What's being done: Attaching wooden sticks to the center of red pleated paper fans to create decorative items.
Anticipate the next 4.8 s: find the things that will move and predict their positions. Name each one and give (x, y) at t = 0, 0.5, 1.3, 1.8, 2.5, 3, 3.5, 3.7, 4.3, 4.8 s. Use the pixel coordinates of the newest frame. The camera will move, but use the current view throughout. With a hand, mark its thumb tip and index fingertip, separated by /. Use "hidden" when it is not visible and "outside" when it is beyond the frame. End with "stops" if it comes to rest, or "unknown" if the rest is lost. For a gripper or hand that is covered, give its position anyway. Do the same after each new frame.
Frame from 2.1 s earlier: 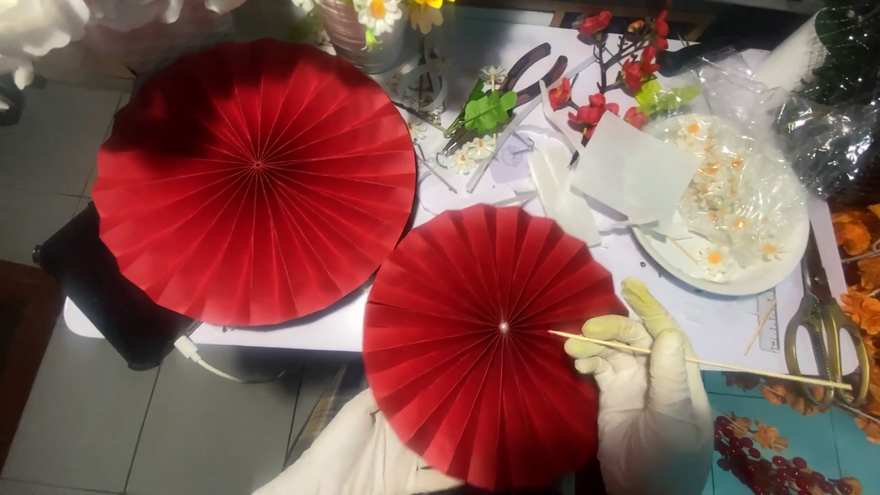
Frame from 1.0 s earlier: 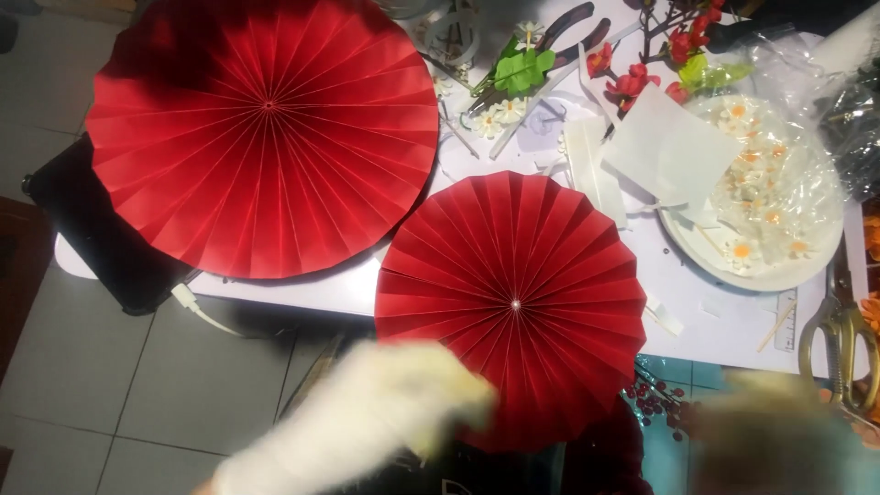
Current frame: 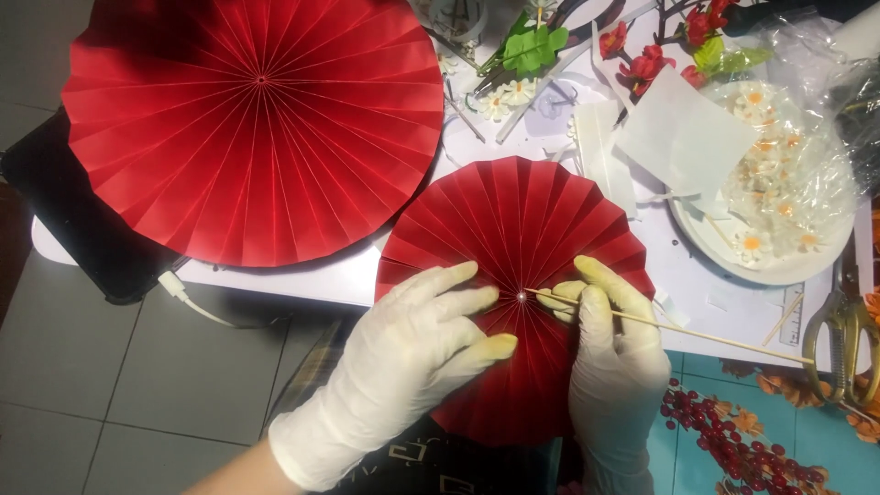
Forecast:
long wooden skewer: (674, 329) (673, 331) (645, 358) (636, 349) (655, 363) (679, 355) (673, 356) (678, 356) (651, 365) (693, 353)
left hand: (509, 350)/(493, 340) (506, 324)/(510, 311) (518, 331)/(522, 300) (518, 338)/(523, 305) (517, 336)/(524, 312) (518, 334)/(525, 314) (520, 334)/(526, 314) (520, 334)/(526, 314) (518, 334)/(525, 310) (518, 337)/(523, 319)
right hand: (591, 295)/(581, 268) (599, 298)/(584, 271) (559, 305)/(557, 275) (588, 309)/(575, 287) (579, 308)/(575, 281) (595, 313)/(586, 285) (586, 314)/(580, 286) (590, 313)/(582, 285) (556, 312)/(550, 281) (611, 317)/(589, 290)

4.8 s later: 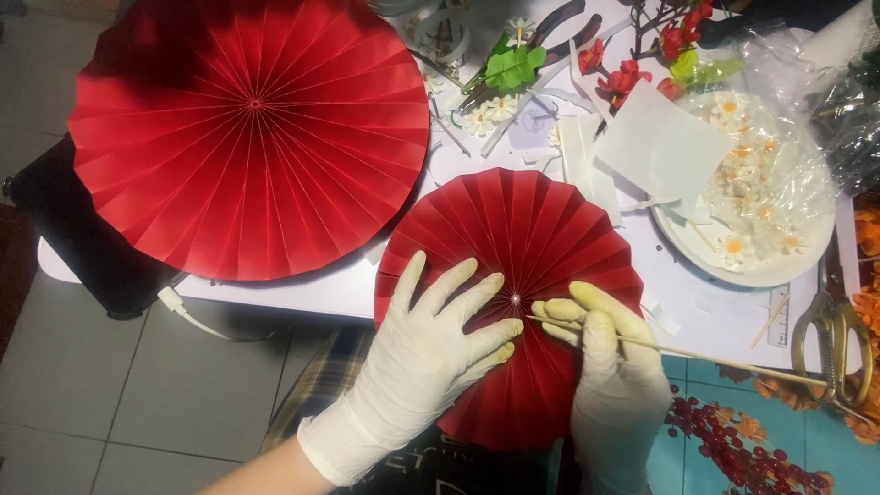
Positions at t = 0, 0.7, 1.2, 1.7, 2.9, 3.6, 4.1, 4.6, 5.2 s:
smaller red pleated paper fan: (516, 298) (508, 303) (512, 303) (518, 305) (519, 306) (595, 299) (663, 332) (703, 351) (774, 422)
long wooden skewer: (677, 351) (640, 356) (638, 328) (676, 314) (638, 334) (683, 339) (625, 332) (588, 328) (689, 431)
left hand: (509, 341)/(513, 323) (507, 343)/(514, 323) (511, 346)/(515, 327) (513, 348)/(517, 330) (511, 347)/(517, 327) (531, 364)/(515, 311) unknown
right hand: (597, 318)/(576, 293) (562, 314)/(556, 284) (558, 304)/(547, 278) (610, 297)/(583, 271) (562, 305)/(551, 276) (618, 328)/(590, 294) unknown

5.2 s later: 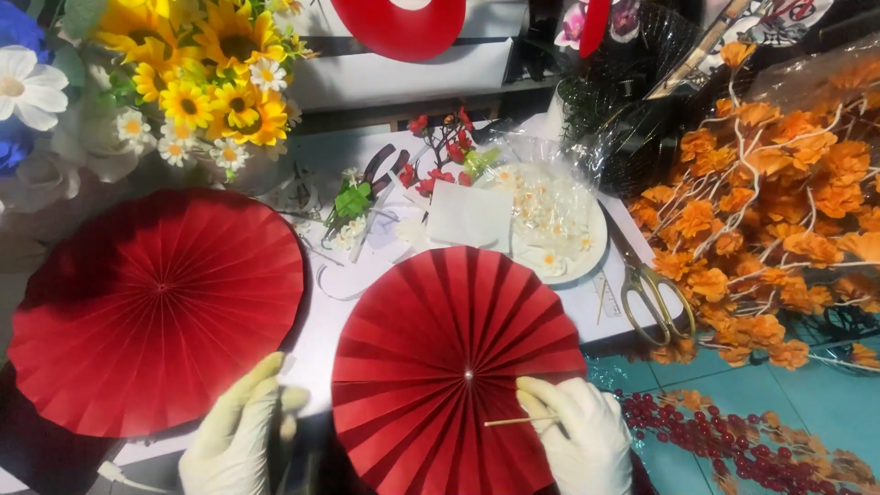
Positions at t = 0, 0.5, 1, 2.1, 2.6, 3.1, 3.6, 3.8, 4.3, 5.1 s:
smaller red pleated paper fan: (467, 374) (489, 379) (559, 405) outside outside outside outside outside hidden hidden
long wooden skewer: (543, 418) (552, 429) (678, 422) outside outside outside outside outside (592, 408) (550, 304)
left hand: (263, 384)/(248, 358) (361, 329)/(365, 315) (487, 351)/(480, 323) unknown
right hand: (516, 407)/(516, 387) (529, 424)/(528, 392) (629, 453)/(627, 415) outside outside outside outside outside (561, 398)/(518, 396) (519, 274)/(514, 256)

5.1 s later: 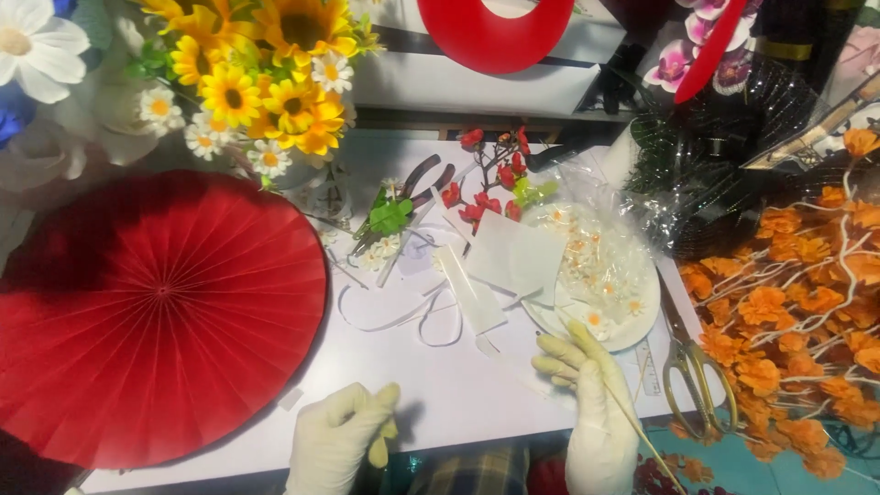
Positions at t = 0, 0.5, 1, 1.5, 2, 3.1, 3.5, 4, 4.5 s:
long wooden skewer: (619, 404) (535, 328) (492, 333) (487, 341) (498, 383) (568, 457) (502, 405) (485, 366) (491, 353)
narrow white adhesive sheet: (470, 287) (470, 287) (470, 287) (447, 264) (395, 297) (407, 345) (413, 351) (410, 351) (406, 345)
left hand: (398, 386)/(387, 425) (398, 360)/(393, 326) (389, 365)/(391, 330) (382, 366)/(370, 321) (384, 327)/(391, 340) (412, 378)/(368, 320) (409, 381)/(379, 321) (396, 374)/(375, 321) (400, 368)/(367, 317)
right hand: (592, 364)/(575, 327) (531, 310)/(532, 281) (456, 332)/(485, 304) (464, 295)/(481, 281) (455, 321)/(469, 303) (541, 408)/(535, 379) (490, 376)/(482, 337) (489, 372)/(520, 314) (533, 367)/(537, 350)

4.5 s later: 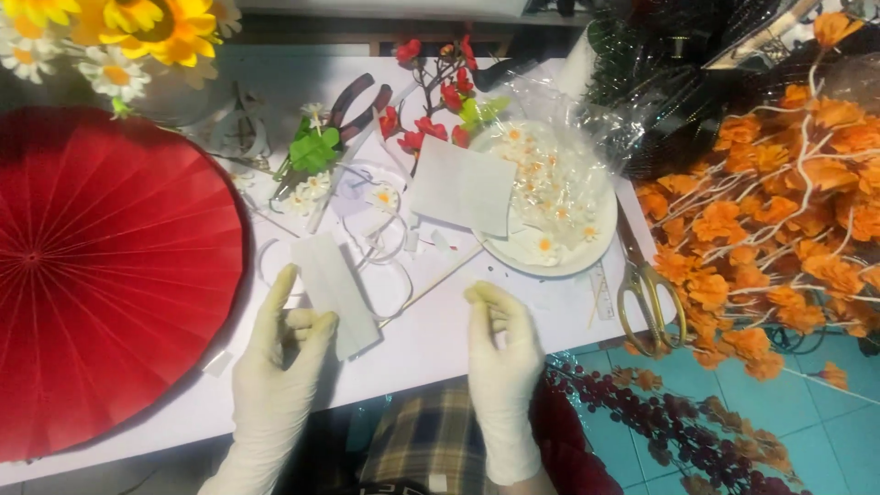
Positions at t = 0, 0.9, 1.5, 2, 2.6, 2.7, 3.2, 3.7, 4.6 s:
wide white adhesive sheet: (462, 186) (462, 186) (462, 186) (448, 166) (507, 215) (488, 249) (451, 414) (442, 428) (433, 459)
left hand: (329, 322)/(288, 269) (336, 319)/(299, 268) (334, 323)/(298, 273) (330, 321)/(298, 268) (310, 322)/(274, 270) (312, 330)/(267, 277) (430, 404)/(421, 317) (426, 395)/(434, 379) (421, 399)/(421, 389)
right hand: (480, 306)/(483, 288) (483, 292)/(484, 278) (519, 248)/(523, 222) (486, 189)/(497, 167) (566, 230)/(578, 198) (552, 255)/(562, 220) (478, 365)/(480, 309) (443, 387)/(465, 334) (442, 384)/(459, 319)

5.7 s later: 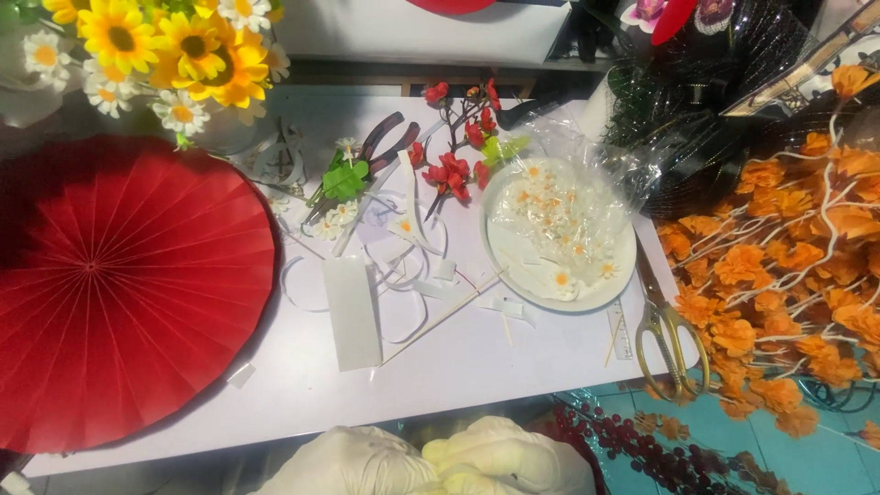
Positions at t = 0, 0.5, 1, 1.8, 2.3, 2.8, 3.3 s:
wide white adhesive sheet: hidden hidden (470, 401) outside outside (407, 371) (489, 425)

